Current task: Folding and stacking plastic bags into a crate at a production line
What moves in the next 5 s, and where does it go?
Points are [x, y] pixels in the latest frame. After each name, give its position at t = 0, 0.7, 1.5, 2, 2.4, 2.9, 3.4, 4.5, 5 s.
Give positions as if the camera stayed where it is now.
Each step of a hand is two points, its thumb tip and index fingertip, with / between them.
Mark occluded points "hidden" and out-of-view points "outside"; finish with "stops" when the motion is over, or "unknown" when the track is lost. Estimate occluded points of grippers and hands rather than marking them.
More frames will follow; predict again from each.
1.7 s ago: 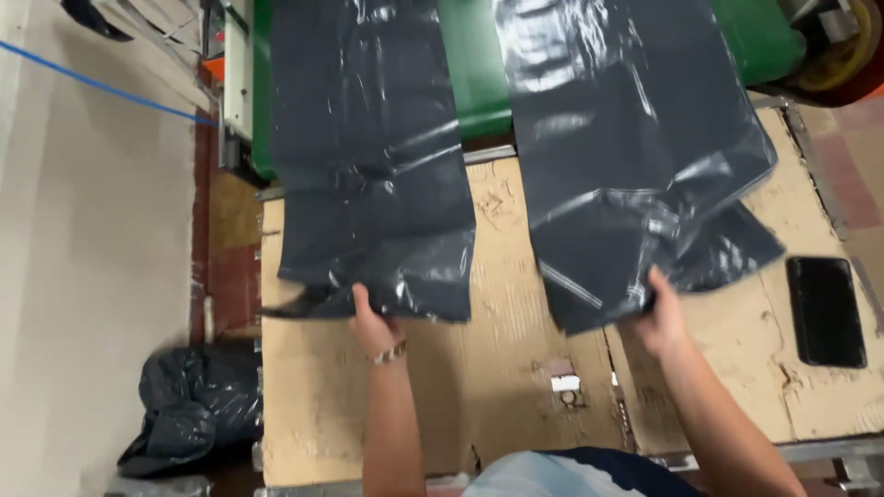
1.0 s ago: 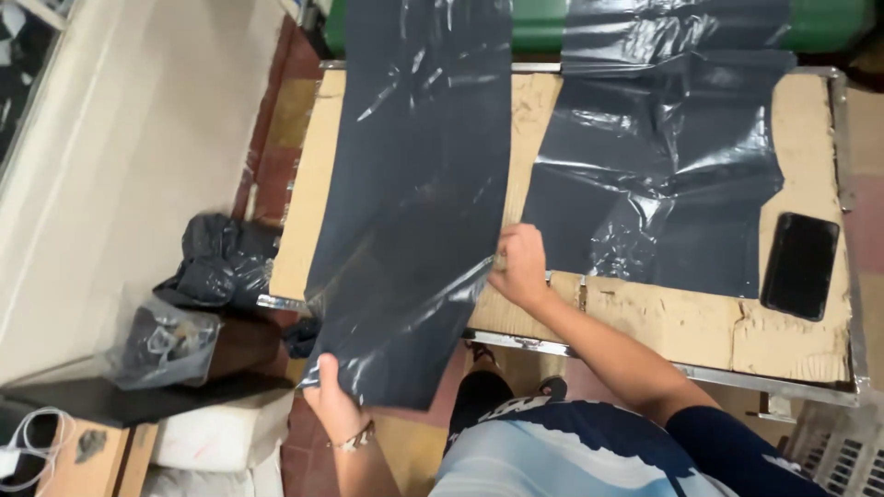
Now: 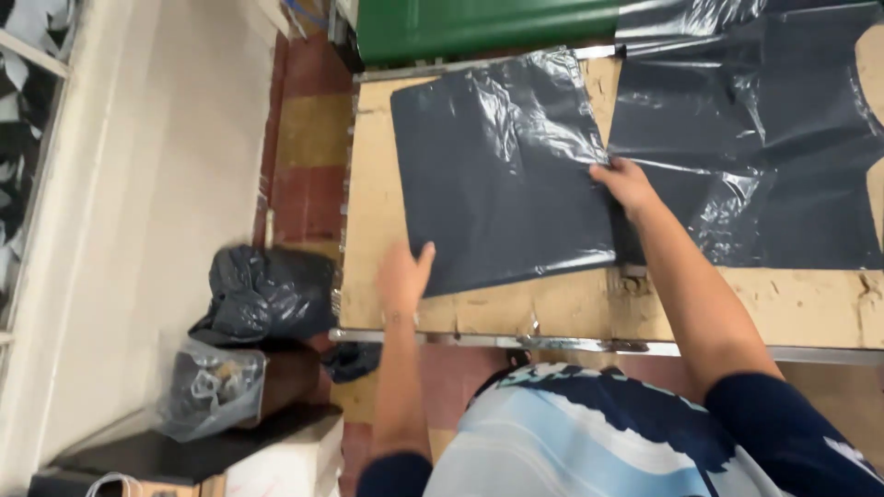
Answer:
dark gray plastic bag: [500, 177] [492, 172] [501, 169] [510, 224] [507, 221] [515, 242] [541, 242] [496, 243] [496, 243]
wide dark gray plastic bag: [746, 131] [746, 131] [746, 131] [746, 131] [746, 131] [746, 131] [746, 131] [777, 115] [788, 125]
left hand: [431, 246]/[409, 252] [523, 218]/[504, 186] [431, 171]/[465, 169] [423, 209]/[402, 203] [453, 289]/[427, 259] [511, 312]/[504, 308] [475, 234]/[468, 237] [707, 251]/[695, 214] [680, 297]/[667, 237]
right hand: [582, 171]/[600, 165] [580, 152]/[604, 136] [558, 93]/[569, 79] [621, 248]/[602, 239] [593, 279]/[580, 241] [511, 329]/[499, 313] [596, 276]/[584, 279] [849, 203]/outside [880, 148]/outside

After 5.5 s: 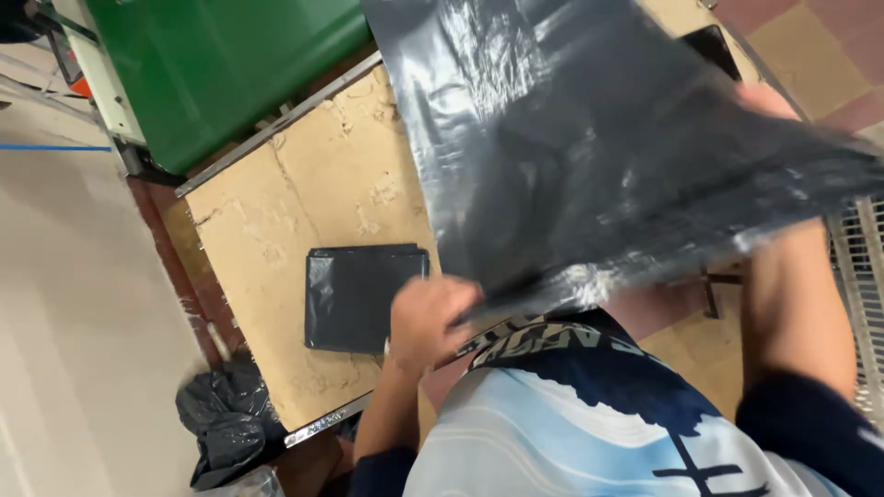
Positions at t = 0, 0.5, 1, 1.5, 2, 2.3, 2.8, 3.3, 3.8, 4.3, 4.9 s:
wide dark gray plastic bag: [580, 159] [545, 113] [497, 95] [506, 93] [533, 130] [532, 147] [529, 133] [585, 167] [620, 143] [524, 215] [377, 281]
left hand: [474, 315]/[479, 296] [346, 91]/[359, 88] [416, 137]/[408, 144] [550, 111]/[526, 78] [377, 110]/[440, 100] [420, 142]/[417, 143] [498, 228]/[489, 210] [534, 134]/[549, 157] [551, 129]/[529, 117] [452, 248]/[435, 240] [334, 275]/[309, 278]
right hand: [754, 109]/[743, 65] [726, 3]/[740, 10] outside outside [626, 47]/[613, 44] [638, 124]/[633, 121] [567, 216]/[541, 161] [604, 238]/[604, 243] [645, 185]/[634, 189] [536, 208]/[547, 208] [409, 291]/[417, 284]

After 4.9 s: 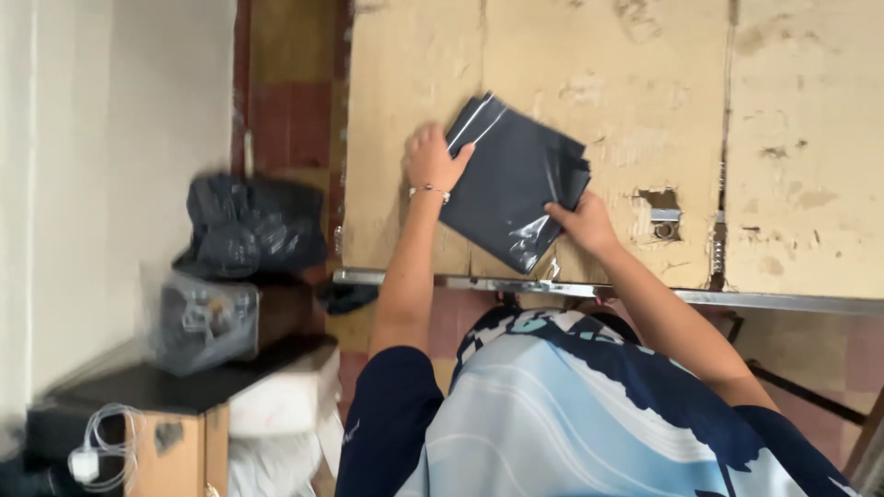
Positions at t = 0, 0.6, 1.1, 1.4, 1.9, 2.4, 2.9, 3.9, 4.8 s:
wide dark gray plastic bag: [511, 179] [760, 268] outside outside outside outside hidden hidden hidden
left hand: [471, 149]/[443, 137] [750, 234]/[774, 235] outside outside outside [807, 328]/[806, 322] [577, 262]/[574, 253] [497, 136]/[493, 141] [512, 51]/[509, 50]
right hand: [548, 206]/[555, 205] [754, 273]/[781, 224] outside outside outside outside [691, 188]/[728, 161] [691, 183]/[722, 159] [739, 62]/[745, 52]

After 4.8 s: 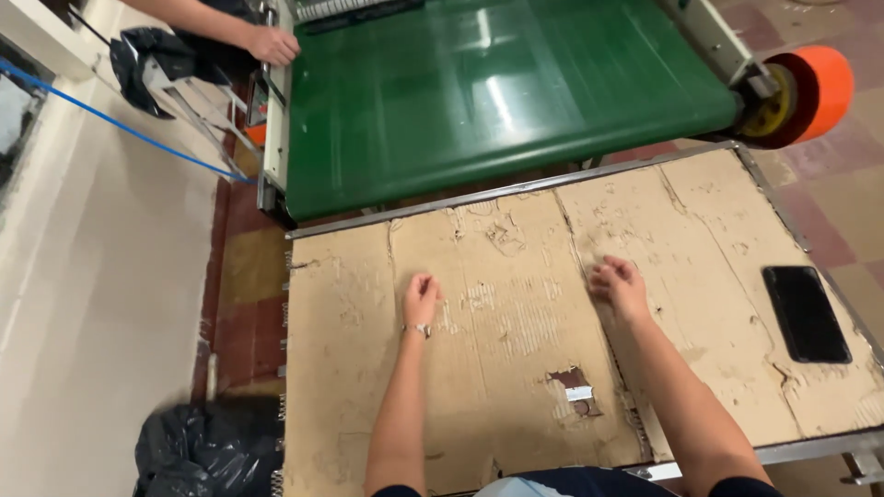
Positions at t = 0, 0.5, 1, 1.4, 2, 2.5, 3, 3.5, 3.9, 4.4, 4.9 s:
dark gray plastic bag: hidden [377, 86] [387, 150] [388, 266] [401, 353] [419, 319] [420, 309] [419, 304] [416, 300] [429, 366] [425, 367]
wide dark gray plastic bag: hidden [519, 69] [593, 133] [633, 239] stops
left hand: [435, 279]/[433, 277] [401, 218]/[409, 223] [369, 240]/[382, 246] [367, 427]/[363, 417] [329, 338]/[325, 323] [360, 441]/[353, 451] [353, 434]/[346, 436] [483, 358]/[456, 319] [463, 344]/[452, 318] [321, 347]/[341, 345] [427, 362]/[408, 338]
right hand: [603, 268]/[606, 259] [598, 187]/[588, 188] [602, 191]/[596, 198] [522, 389]/[535, 340] [517, 347]/[518, 338] [514, 322]/[518, 319] [507, 312]/[513, 306] [477, 234]/[496, 230] [448, 212]/[456, 201] [519, 359]/[515, 359] [446, 391]/[440, 345]

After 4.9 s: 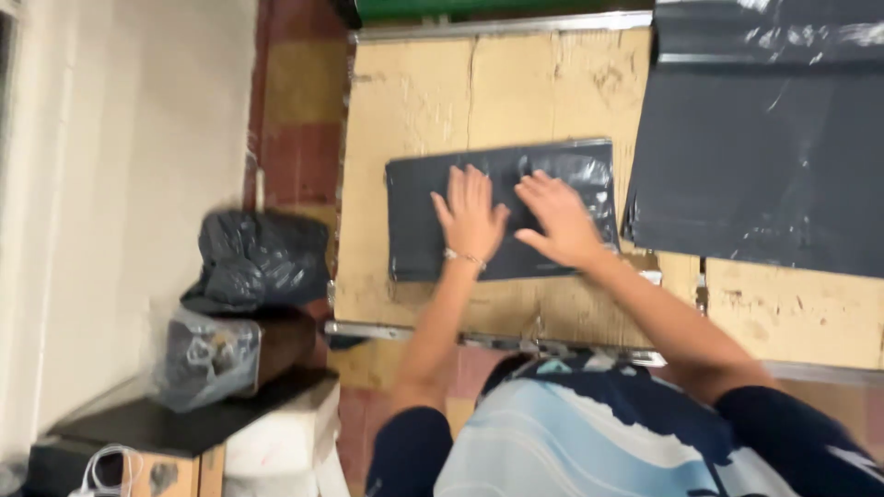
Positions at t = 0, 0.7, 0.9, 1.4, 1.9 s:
dark gray plastic bag: [500, 210] [514, 224] [498, 260] [500, 238] [499, 251]
left hand: [495, 208]/[481, 178] [462, 298]/[454, 299] [500, 312]/[497, 312] [438, 237]/[430, 236] [668, 257]/[678, 194]
right hand: [517, 238]/[520, 191] [488, 312]/[477, 271] [511, 325]/[499, 308] [616, 267]/[605, 261] [773, 254]/[766, 260]

